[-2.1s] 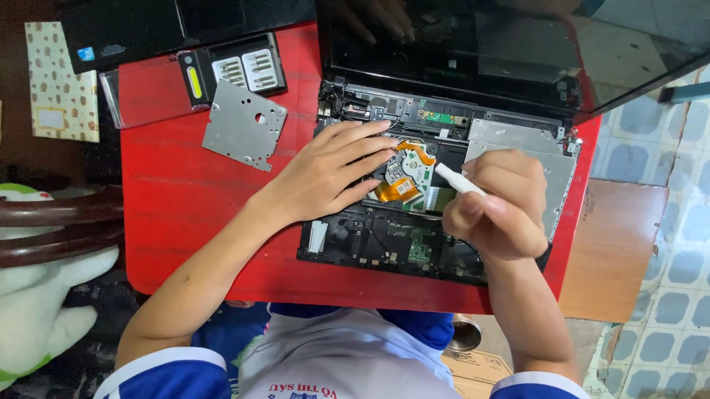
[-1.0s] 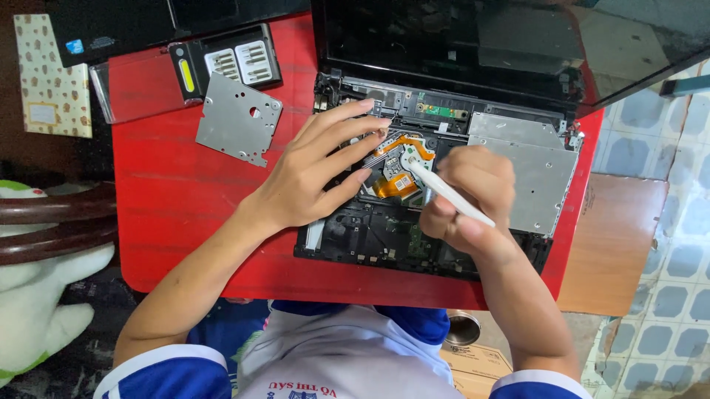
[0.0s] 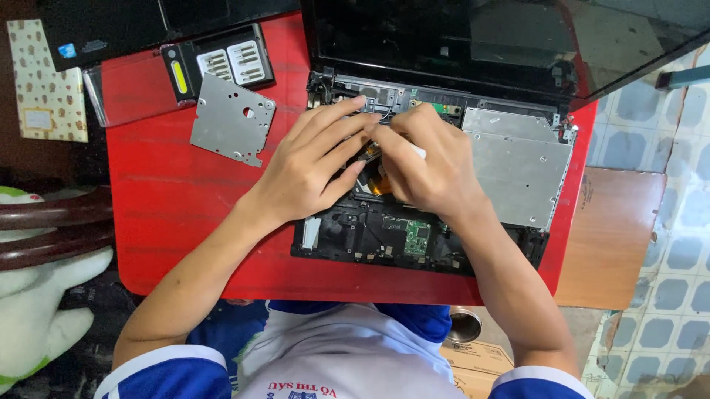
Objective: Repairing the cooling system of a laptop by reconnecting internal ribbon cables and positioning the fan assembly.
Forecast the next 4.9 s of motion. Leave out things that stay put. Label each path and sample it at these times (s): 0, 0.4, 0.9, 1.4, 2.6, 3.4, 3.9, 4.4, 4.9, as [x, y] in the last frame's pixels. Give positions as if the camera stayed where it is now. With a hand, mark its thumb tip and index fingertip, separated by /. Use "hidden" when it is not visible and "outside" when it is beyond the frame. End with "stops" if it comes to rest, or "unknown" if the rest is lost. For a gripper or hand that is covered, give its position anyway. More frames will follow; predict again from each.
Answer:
white screwdriver: [416, 151] [426, 158] [424, 155] [422, 150] [424, 147] [436, 138] [429, 137] [421, 136] [408, 130]
left hand: [369, 160]/[375, 136] [363, 154]/[372, 127] [370, 162]/[381, 139] [371, 160]/[377, 140] [370, 159]/[376, 139] [373, 158]/[382, 150] [367, 152]/[373, 127] [365, 150]/[369, 128] [366, 151]/[366, 118]
right hand: [390, 138]/[371, 129] [423, 153]/[404, 147] [398, 136]/[380, 134] [397, 134]/[381, 134] [395, 135]/[379, 137] [403, 129]/[384, 120] [396, 137]/[380, 121] [384, 131]/[377, 126] [391, 128]/[387, 108]

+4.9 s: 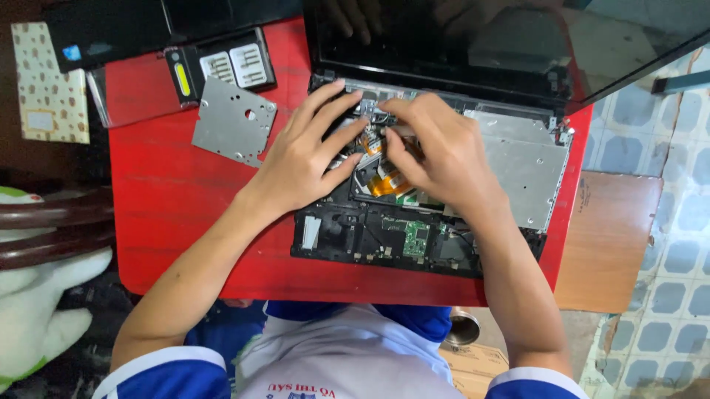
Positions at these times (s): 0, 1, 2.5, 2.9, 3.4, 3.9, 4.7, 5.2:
right hand: [389, 128]/[385, 109] [390, 136]/[378, 125] [378, 129]/[376, 101] [385, 124]/[378, 110] [382, 125]/[376, 112] [385, 126]/[371, 110] [386, 132]/[370, 110] [389, 126]/[376, 119]

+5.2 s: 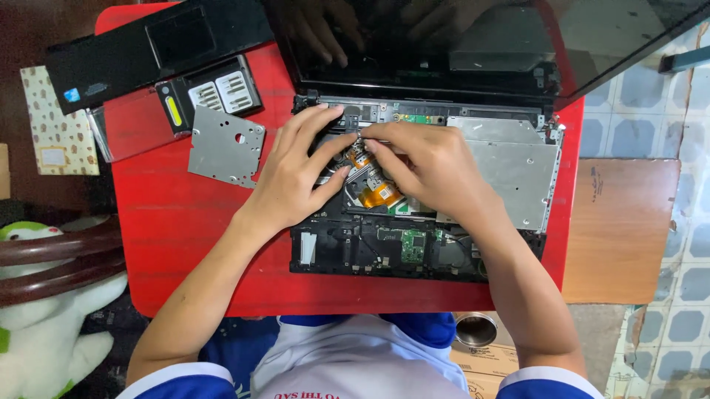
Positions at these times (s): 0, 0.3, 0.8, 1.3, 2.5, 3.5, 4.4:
right hand: [371, 142]/[358, 136] [372, 141]/[358, 136] [365, 142]/[354, 141] [364, 143]/[350, 128] [366, 144]/[351, 122] [366, 141]/[350, 123] [352, 161]/[344, 151]

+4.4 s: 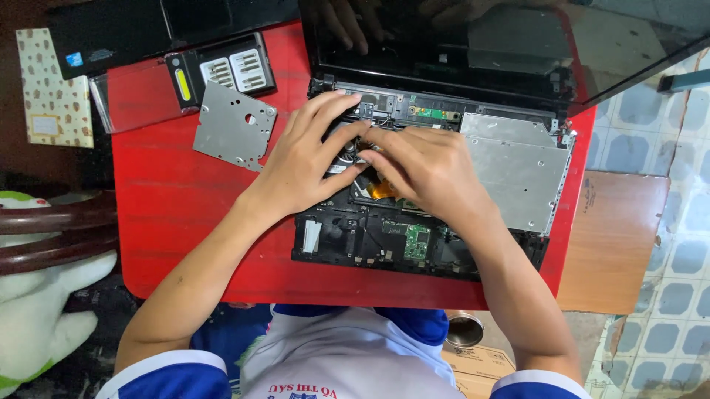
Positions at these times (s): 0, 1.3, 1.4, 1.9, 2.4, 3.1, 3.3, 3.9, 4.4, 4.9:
white screwdriver: hidden hidden hidden [417, 148] [406, 150] [416, 144] [419, 143] [429, 138] [410, 147] hidden
right hand: [369, 149]/[362, 138] [374, 152]/[363, 152] [376, 154]/[362, 149] [394, 143]/[382, 125] [386, 142]/[372, 131] [383, 149]/[366, 125] [384, 146]/[371, 131] [404, 125]/[395, 109] [396, 134]/[383, 129] [403, 133]/[387, 128]

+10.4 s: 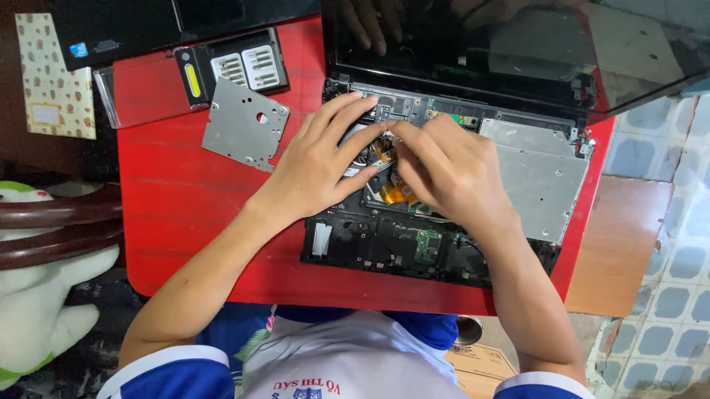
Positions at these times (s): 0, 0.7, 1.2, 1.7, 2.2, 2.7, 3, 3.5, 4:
white screwdriver: hidden hidden hidden [583, 124] [497, 133] [488, 144] [485, 152] hidden hidden
left hand: [381, 165]/[385, 127] [379, 167]/[382, 131] [381, 167]/[383, 128] [380, 163]/[385, 126] [373, 152]/[381, 130] [370, 151]/[377, 128] [369, 148]/[378, 129] [370, 148]/[382, 136] [367, 142]/[385, 136]
right hand: [404, 143]/[389, 132] [400, 149]/[384, 131] [401, 143]/[386, 134] [567, 93]/[589, 74] [476, 121]/[486, 104] [468, 134]/[469, 120] [465, 143]/[464, 127] [461, 149]/[452, 145] [460, 146]/[451, 134]

